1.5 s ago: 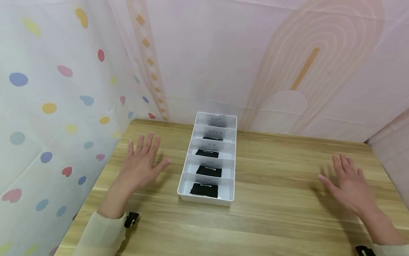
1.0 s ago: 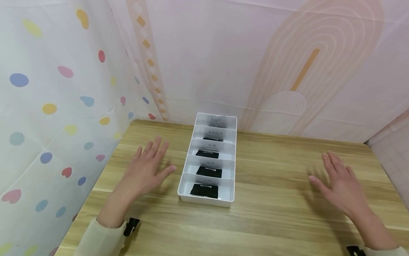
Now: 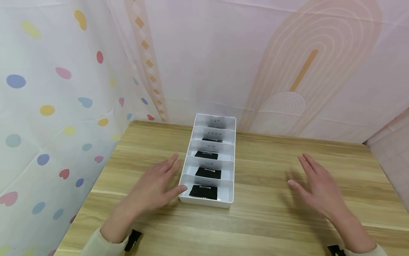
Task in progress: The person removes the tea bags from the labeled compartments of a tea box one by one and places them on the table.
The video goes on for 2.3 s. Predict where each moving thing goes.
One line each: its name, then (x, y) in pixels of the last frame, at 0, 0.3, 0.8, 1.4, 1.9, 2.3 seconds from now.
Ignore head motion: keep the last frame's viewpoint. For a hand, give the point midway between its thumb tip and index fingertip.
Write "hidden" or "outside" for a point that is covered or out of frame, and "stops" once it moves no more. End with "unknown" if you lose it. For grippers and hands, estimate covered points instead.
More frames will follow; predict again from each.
left hand: (175, 172) (177, 177) (179, 179) stops
right hand: (282, 167) (275, 168) (264, 170) (247, 173) (230, 179) (216, 186)

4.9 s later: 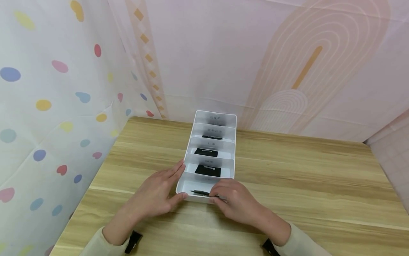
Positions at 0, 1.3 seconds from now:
white and black tea bag: (203, 193) (219, 174)
right hand: (201, 198) (218, 170)

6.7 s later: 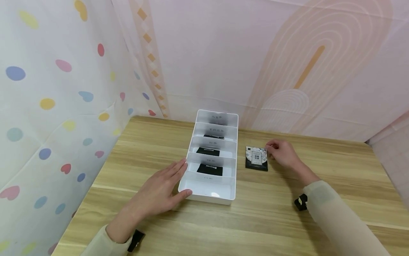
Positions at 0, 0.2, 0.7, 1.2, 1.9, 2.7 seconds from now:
right hand: (256, 146) (257, 144) (261, 142) (256, 147) (240, 159) unknown

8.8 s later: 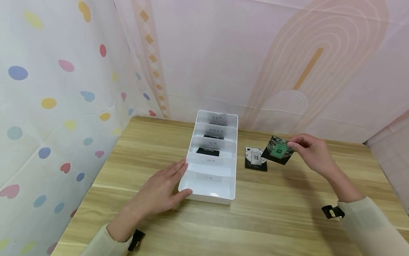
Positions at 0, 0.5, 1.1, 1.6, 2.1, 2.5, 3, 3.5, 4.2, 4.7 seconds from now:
green and black tea bag: (278, 150) (285, 154) (285, 158) (285, 160) stops
right hand: (278, 144) (283, 145) (282, 148) (278, 150) (276, 152) (275, 154) (275, 153) (281, 147) (280, 147) (272, 148)

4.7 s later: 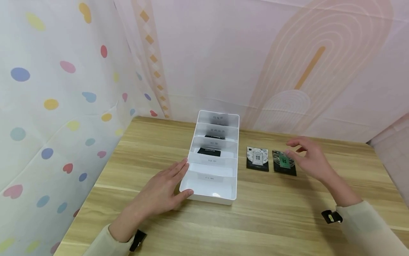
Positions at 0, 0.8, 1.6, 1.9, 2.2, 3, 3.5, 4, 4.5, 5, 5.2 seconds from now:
right hand: (274, 148) (249, 150) (220, 151) (212, 153) (205, 153) (202, 156) (202, 158) (203, 158) (204, 158) (205, 156) (206, 154)

